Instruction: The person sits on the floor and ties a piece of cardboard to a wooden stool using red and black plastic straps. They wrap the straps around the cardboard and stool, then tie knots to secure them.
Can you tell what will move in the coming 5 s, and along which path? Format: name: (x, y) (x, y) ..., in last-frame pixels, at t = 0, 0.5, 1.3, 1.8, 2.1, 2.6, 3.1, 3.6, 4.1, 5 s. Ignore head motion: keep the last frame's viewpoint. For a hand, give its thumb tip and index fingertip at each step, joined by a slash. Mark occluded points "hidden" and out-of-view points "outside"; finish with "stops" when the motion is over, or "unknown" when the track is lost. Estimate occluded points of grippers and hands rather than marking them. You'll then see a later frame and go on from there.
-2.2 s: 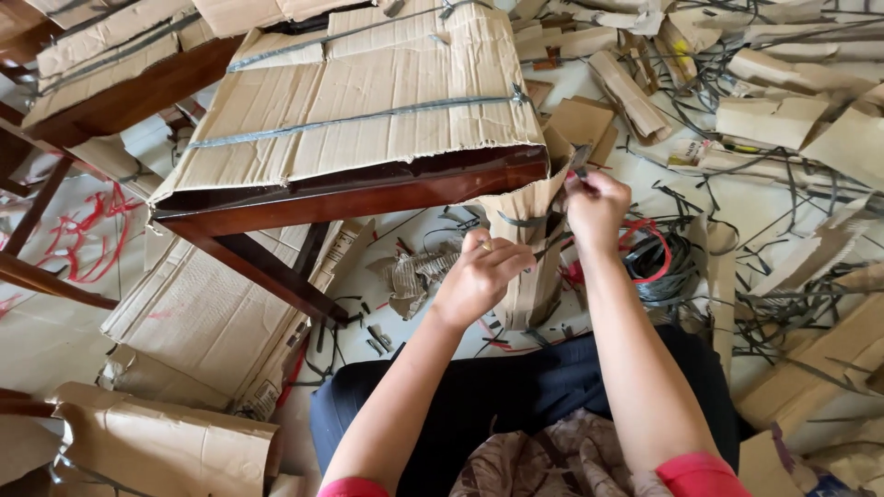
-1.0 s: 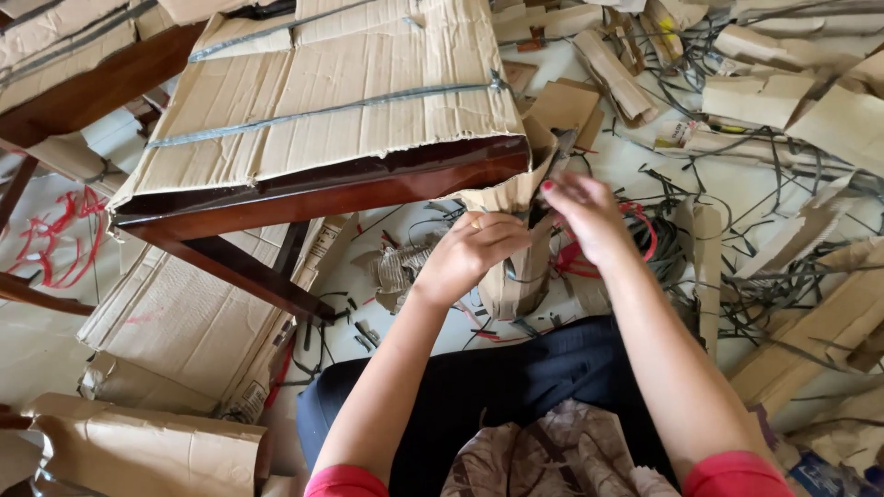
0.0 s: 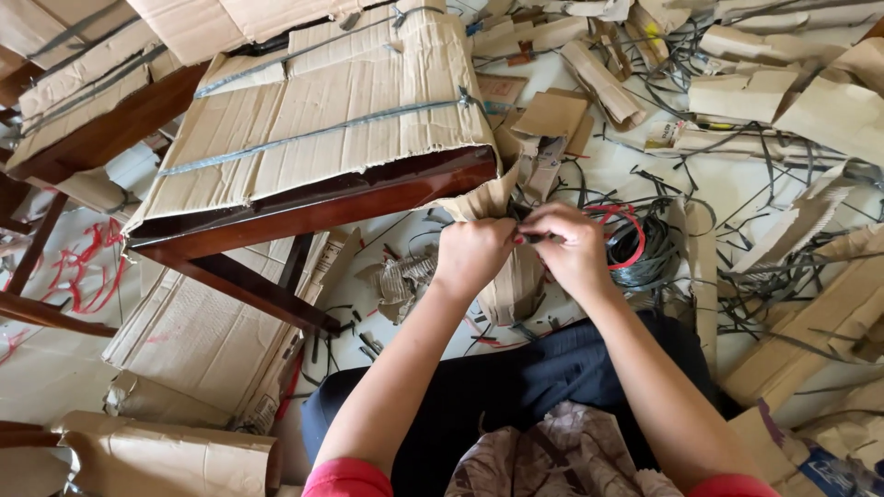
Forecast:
dark grey plastic strap: (519, 228) (513, 234) (516, 216) (513, 215) (510, 214) (500, 218) (499, 217) (506, 217) (503, 223) (500, 212)
left hand: (508, 236)/(510, 233) (501, 226)/(512, 215) (503, 227)/(513, 205) (501, 230)/(508, 220) (485, 234)/(486, 239) (478, 241)/(489, 240) (480, 243)/(482, 254) (517, 239)/(530, 250) (501, 247)/(512, 263) (496, 221)/(522, 219)
right hand: (520, 232)/(521, 229) (526, 233)/(512, 229) (519, 219)/(519, 218) (519, 217)/(518, 213) (532, 205)/(528, 208) (556, 188)/(576, 209) (542, 161)/(559, 179) (505, 295)/(494, 294) (590, 273)/(582, 271) (595, 247)/(594, 251)

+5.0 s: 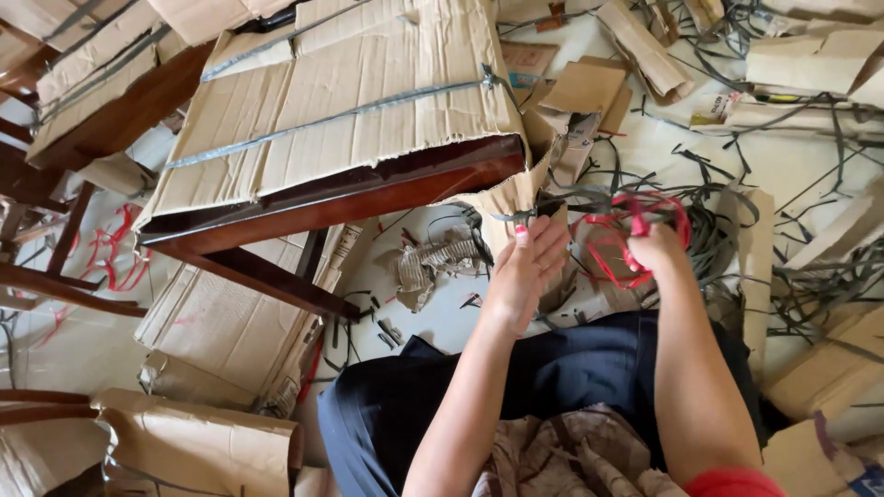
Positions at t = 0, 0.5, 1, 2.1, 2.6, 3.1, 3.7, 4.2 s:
red utility knife with red strap loop: (638, 226) (652, 226) (662, 212) (544, 233) (542, 237) (540, 238) (534, 245) (529, 248)
left hand: (517, 228)/(546, 222) (520, 200)/(550, 179) (515, 215)/(547, 223) (519, 239)/(531, 265) (516, 241)/(531, 269) (519, 244)/(532, 277) (526, 252)/(536, 287) (531, 257)/(541, 294)
right hand: (627, 246)/(626, 250) (643, 257)/(637, 253) (632, 255)/(623, 235) (544, 240)/(539, 241) (544, 250)/(539, 246) (539, 253)/(536, 247) (533, 259)/(533, 254) (523, 272)/(523, 258)

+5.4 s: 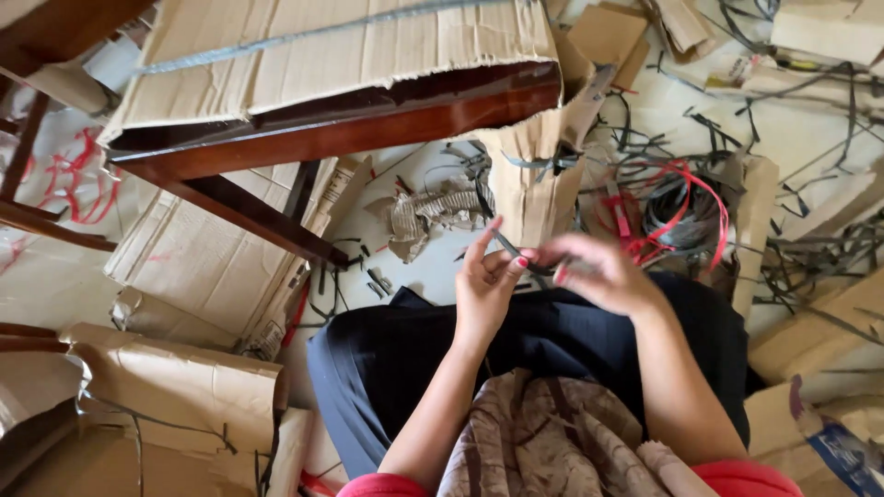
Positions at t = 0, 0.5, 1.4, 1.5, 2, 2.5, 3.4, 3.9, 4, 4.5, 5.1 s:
dark grey plastic strap: (514, 253) (545, 212) (523, 216) (522, 219) (515, 220) (526, 212) (528, 211) (514, 211) (514, 213) (518, 225) (531, 220)
left hand: (523, 258)/(496, 222) (557, 210)/(509, 170) (535, 209)/(511, 178) (536, 211)/(502, 162) (523, 217)/(512, 173) (533, 209)/(499, 194) (514, 201)/(504, 187) (497, 204)/(502, 204) (499, 209)/(503, 211) (505, 247)/(503, 251) (528, 211)/(527, 220)
right hand: (556, 261)/(547, 250) (564, 184)/(569, 180) (549, 161)/(524, 155) (546, 164)/(524, 160) (547, 153)/(536, 169) (547, 177)/(542, 173) (545, 215)/(543, 205) (530, 213)/(532, 204) (525, 213)/(529, 206) (528, 222)/(529, 209) (538, 225)/(535, 222)

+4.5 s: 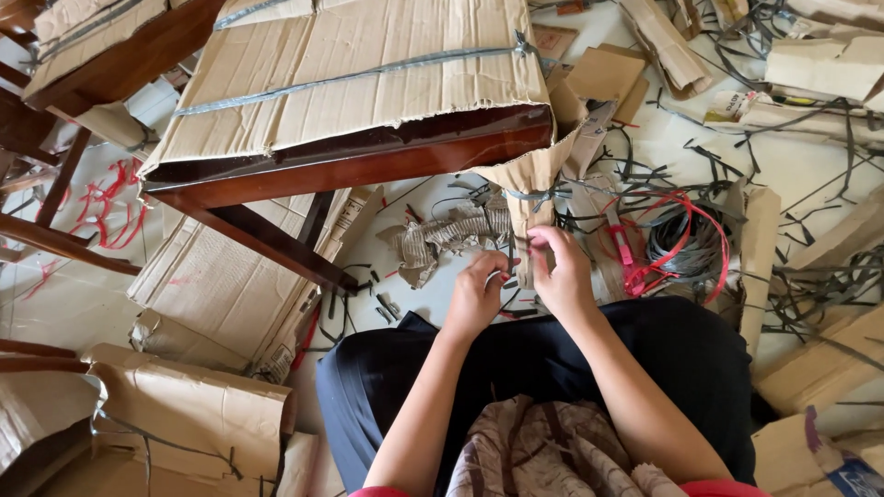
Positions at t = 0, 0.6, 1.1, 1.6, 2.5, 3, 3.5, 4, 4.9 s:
dark grey plastic strap: (519, 251) (532, 246) (547, 247) (583, 223) (614, 207) (555, 282) (544, 252) (549, 252) (532, 253)
left hand: (508, 272)/(505, 276) (529, 238)/(529, 247) (534, 238)/(533, 248) (529, 239)/(526, 248) (530, 241)/(523, 250) (564, 246)/(560, 255) (558, 260)/(551, 265) (557, 243)/(556, 258) (544, 263)/(550, 265)
right hand: (529, 248)/(530, 236) (539, 251)/(535, 248) (543, 257)/(549, 253) (613, 249)/(613, 254) (683, 218)/(698, 244) (553, 325)/(573, 326) (549, 243)/(558, 231) (565, 265)/(568, 258) (542, 246)/(567, 237)

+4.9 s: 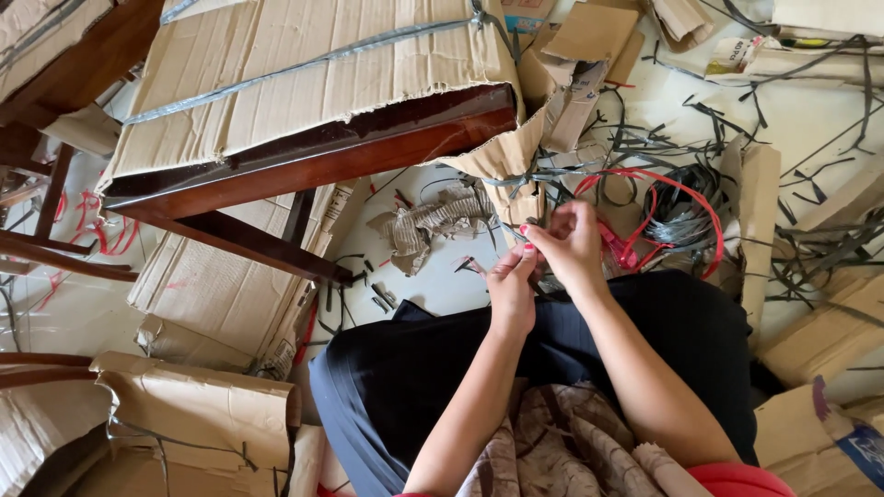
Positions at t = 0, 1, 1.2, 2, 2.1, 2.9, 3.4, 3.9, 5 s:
left hand: (533, 245)/(539, 247) (537, 238)/(545, 241) (536, 236)/(544, 237) (504, 232)/(516, 247) (502, 235)/(516, 250) (487, 234)/(504, 250) (487, 176)/(503, 173) (483, 205)/(481, 207) (489, 219)/(493, 213)
right hand: (529, 227)/(555, 216) (547, 224)/(545, 227) (546, 223)/(543, 232) (558, 198)/(573, 211) (559, 198)/(568, 207) (553, 206)/(559, 213) (538, 180)/(525, 173) (545, 202)/(535, 176) (553, 218)/(542, 199)

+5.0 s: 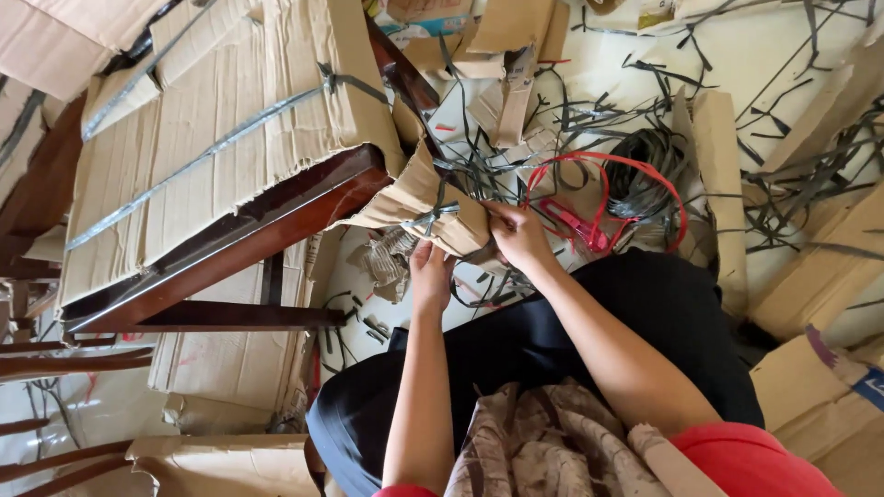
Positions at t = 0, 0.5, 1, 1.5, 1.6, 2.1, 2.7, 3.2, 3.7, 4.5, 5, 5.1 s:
left hand: (438, 235)/(443, 226) (445, 268)/(456, 264) (457, 261)/(460, 264) (464, 266)/(460, 261) (459, 265)/(455, 261) (446, 268)/(451, 267) (460, 259)/(434, 215) (481, 239)/(465, 220) (475, 230)/(454, 217) (447, 268)/(440, 265) (429, 259)/(439, 271) (430, 256)/(444, 269)
right hand: (494, 221)/(480, 204) (491, 247)/(489, 235) (498, 233)/(504, 241) (483, 246)/(488, 255) (485, 253)/(492, 255) (500, 241)/(506, 248) (466, 255)/(463, 205) (469, 249)/(460, 205) (450, 244)/(466, 232) (459, 248)/(451, 215) (470, 247)/(484, 241) (469, 238)/(487, 242)

